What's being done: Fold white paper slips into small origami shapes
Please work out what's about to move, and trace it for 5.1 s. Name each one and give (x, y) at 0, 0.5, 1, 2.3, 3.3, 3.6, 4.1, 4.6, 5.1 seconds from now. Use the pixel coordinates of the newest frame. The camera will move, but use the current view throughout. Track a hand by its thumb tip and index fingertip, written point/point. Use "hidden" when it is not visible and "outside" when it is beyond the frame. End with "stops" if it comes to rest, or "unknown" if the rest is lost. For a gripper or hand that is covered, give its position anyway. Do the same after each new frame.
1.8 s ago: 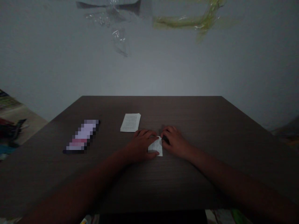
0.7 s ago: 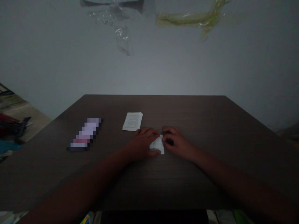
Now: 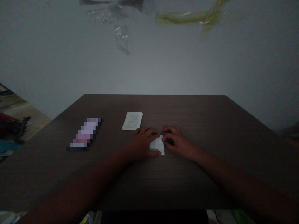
left hand: (158, 154)/(160, 139) (157, 153)/(160, 138) (157, 153)/(162, 138) (153, 146)/(158, 140) (153, 145)/(159, 143) (153, 146)/(158, 139) (153, 148)/(158, 143) (152, 146)/(156, 142) (151, 145)/(155, 145)
right hand: (163, 144)/(160, 142) (164, 155)/(162, 157) (163, 143)/(161, 140) (166, 138)/(166, 138) (165, 140)/(164, 143) (165, 144)/(162, 146) (163, 147)/(158, 148) (163, 148)/(157, 151) (162, 149)/(155, 150)

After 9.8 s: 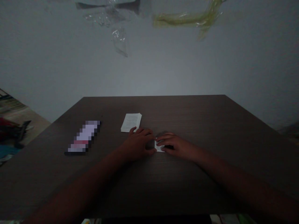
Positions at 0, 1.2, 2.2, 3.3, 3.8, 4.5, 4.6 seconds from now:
left hand: (151, 149)/(155, 142) (148, 144)/(153, 144) (149, 146)/(152, 143) (152, 150)/(156, 148) (153, 151)/(156, 148) (155, 149)/(156, 147) (155, 149)/(156, 147)
right hand: (160, 150)/(153, 148) (162, 152)/(153, 149) (161, 152)/(151, 148) (160, 149)/(157, 148) (161, 146)/(159, 146) (161, 151)/(159, 144) (161, 149)/(160, 143)

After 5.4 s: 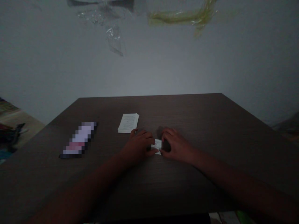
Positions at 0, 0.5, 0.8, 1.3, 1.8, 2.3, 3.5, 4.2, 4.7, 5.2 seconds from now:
right hand: (161, 151)/(162, 144) (160, 149)/(163, 144) (162, 140)/(165, 137) (159, 152)/(163, 146) (161, 147)/(165, 144) (161, 142)/(165, 140) (160, 147)/(164, 144) (162, 141)/(166, 140) (159, 154)/(163, 147) (161, 141)/(166, 138)

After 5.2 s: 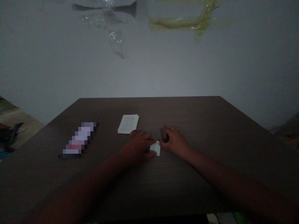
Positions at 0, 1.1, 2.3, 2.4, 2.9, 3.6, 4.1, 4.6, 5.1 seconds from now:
folded white printed paper slip: (155, 148) (156, 146) (157, 142) (157, 142) (156, 143) (156, 143) (155, 141) stops
left hand: (152, 153)/(157, 146) (149, 150)/(156, 143) (148, 149)/(154, 148) (149, 150)/(153, 149) (150, 155)/(153, 155) (149, 156)/(154, 156) (150, 156)/(152, 157) (149, 155)/(152, 155) (149, 155)/(155, 152)
right hand: (161, 142)/(166, 140) (157, 152)/(154, 145) (164, 148)/(162, 150) (163, 148)/(162, 151) (162, 145)/(160, 146) (164, 147)/(161, 148) (162, 146)/(157, 145) (161, 148)/(156, 145) (160, 149)/(157, 146)

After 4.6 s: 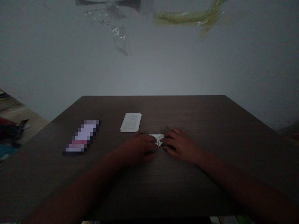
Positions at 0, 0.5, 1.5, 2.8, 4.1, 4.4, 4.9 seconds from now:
left hand: (151, 154)/(154, 154) (151, 154)/(157, 151) (147, 150)/(157, 149) (148, 152)/(157, 151) (147, 153)/(157, 150) (147, 155)/(159, 152) (149, 154)/(160, 152)
right hand: (164, 147)/(159, 144) (163, 148)/(159, 145) (163, 147)/(158, 143) (163, 148)/(158, 144) (169, 142)/(165, 141) (168, 140)/(165, 140) (163, 147)/(160, 146)

